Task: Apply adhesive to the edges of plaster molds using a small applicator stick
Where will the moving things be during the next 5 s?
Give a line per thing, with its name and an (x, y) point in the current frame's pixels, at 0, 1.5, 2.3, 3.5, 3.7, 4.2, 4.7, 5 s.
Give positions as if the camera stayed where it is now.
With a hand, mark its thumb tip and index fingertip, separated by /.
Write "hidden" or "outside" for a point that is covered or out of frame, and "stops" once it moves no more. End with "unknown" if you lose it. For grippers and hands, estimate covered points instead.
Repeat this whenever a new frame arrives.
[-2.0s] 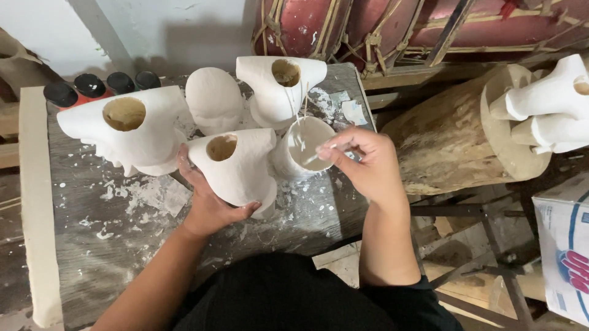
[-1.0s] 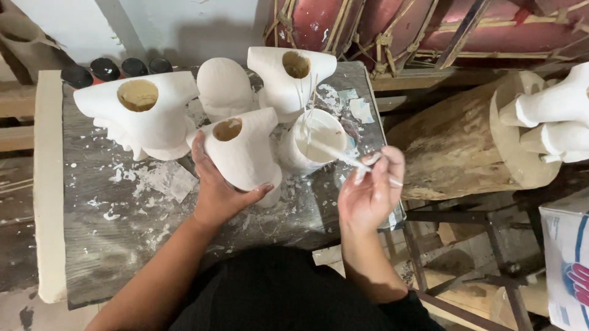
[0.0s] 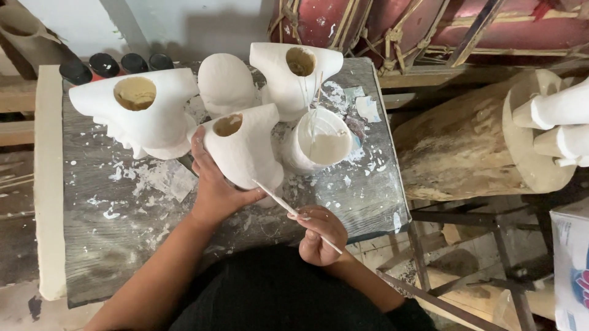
thin white applicator stick: (296, 215) (302, 210) (308, 205) (302, 213) (326, 202) (333, 125) (335, 145) (338, 148)
left hand: (269, 193)/(199, 131) (264, 205)/(199, 130) (264, 204)/(200, 131) (264, 204)/(198, 129) (269, 204)/(203, 128) (264, 207)/(201, 130) stops
right hand: (308, 233)/(296, 220) (310, 222)/(298, 214) (316, 218)/(304, 211) (308, 226)/(296, 218) (340, 219)/(323, 216) (327, 133)/(332, 134) (324, 148)/(325, 149) (327, 150)/(330, 149)

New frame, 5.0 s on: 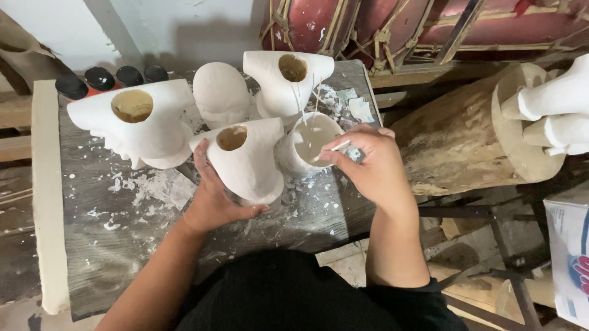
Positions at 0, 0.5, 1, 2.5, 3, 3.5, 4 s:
thin white applicator stick: (333, 150) (333, 153) (333, 153) (338, 156) (371, 164) (307, 200) (322, 195)
right hand: (322, 153)/(325, 151) (325, 155)/(323, 154) (325, 157)/(325, 150) (332, 157)/(333, 152) (407, 169)/(405, 163) (318, 204)/(333, 203) (338, 201)/(351, 206)

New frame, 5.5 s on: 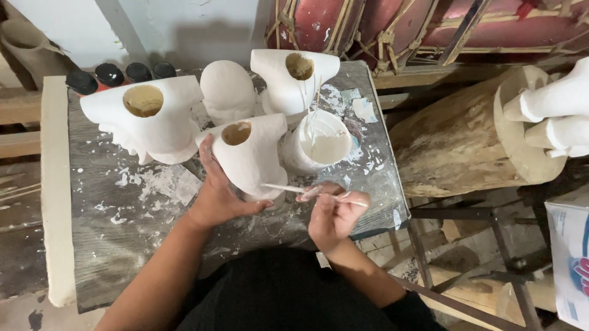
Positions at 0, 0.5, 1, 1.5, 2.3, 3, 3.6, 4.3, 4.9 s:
thin white applicator stick: (315, 193) (331, 186) (329, 138) (327, 138) (334, 152) (337, 146) (339, 145) (348, 178) (331, 179)
right hand: (328, 198)/(342, 202) (345, 190)/(358, 195) (320, 143)/(324, 139) (320, 139)/(324, 130) (328, 158)/(326, 152) (338, 148)/(336, 140) (333, 148)/(336, 143) (367, 173)/(372, 174) (344, 182)/(357, 188)

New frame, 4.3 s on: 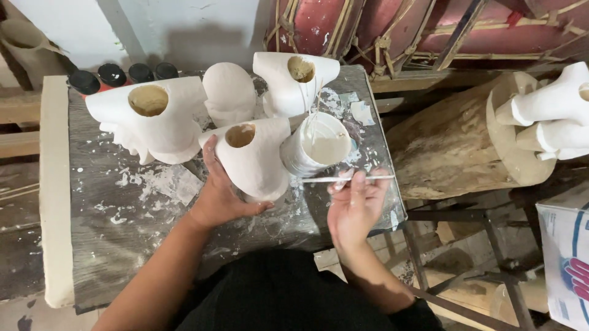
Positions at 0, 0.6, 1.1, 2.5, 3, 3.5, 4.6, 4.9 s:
thin white applicator stick: (347, 179) (330, 181) (329, 193) (328, 188) (326, 193) (322, 206) (299, 221) (311, 219)
right hand: (365, 174)/(371, 175) (342, 184)/(355, 190) (340, 196)/(353, 206) (335, 190)/(345, 198) (331, 194)/(341, 201) (324, 207)/(332, 212) (302, 227)/(302, 231) (316, 223)/(316, 228)

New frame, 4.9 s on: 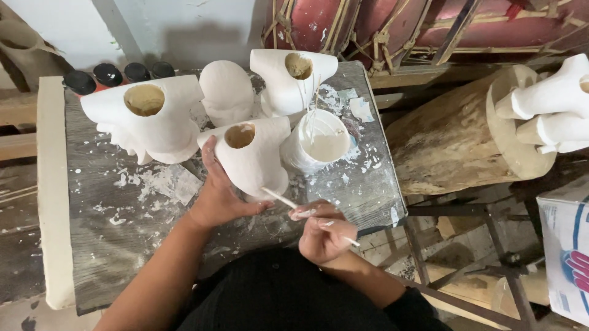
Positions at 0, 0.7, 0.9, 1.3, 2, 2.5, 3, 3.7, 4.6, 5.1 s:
thin white applicator stick: (310, 216) (318, 204) (318, 208) (322, 202) (334, 128) (312, 141) (325, 127) (327, 147) (341, 169) (345, 159)
right hand: (315, 220)/(316, 225) (322, 206)/(325, 209) (320, 213)/(322, 216) (328, 204)/(329, 207) (336, 119)/(328, 129) (311, 148)/(303, 147) (318, 134)/(311, 132) (324, 151)/(318, 145) (331, 169)/(324, 165) (349, 162)/(345, 159)

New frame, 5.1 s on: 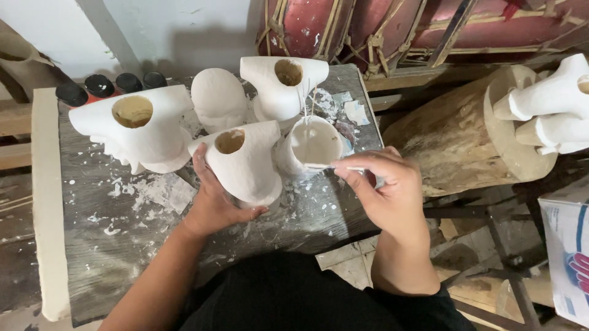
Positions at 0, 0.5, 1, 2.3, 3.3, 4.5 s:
thin white applicator stick: (335, 166) (334, 176) (322, 169) (313, 158) (327, 172) (339, 142)
right hand: (339, 170)/(334, 166) (338, 175)/(328, 178) (326, 170)/(317, 175) (324, 151)/(310, 165) (313, 172)/(323, 171) (351, 131)/(363, 135)

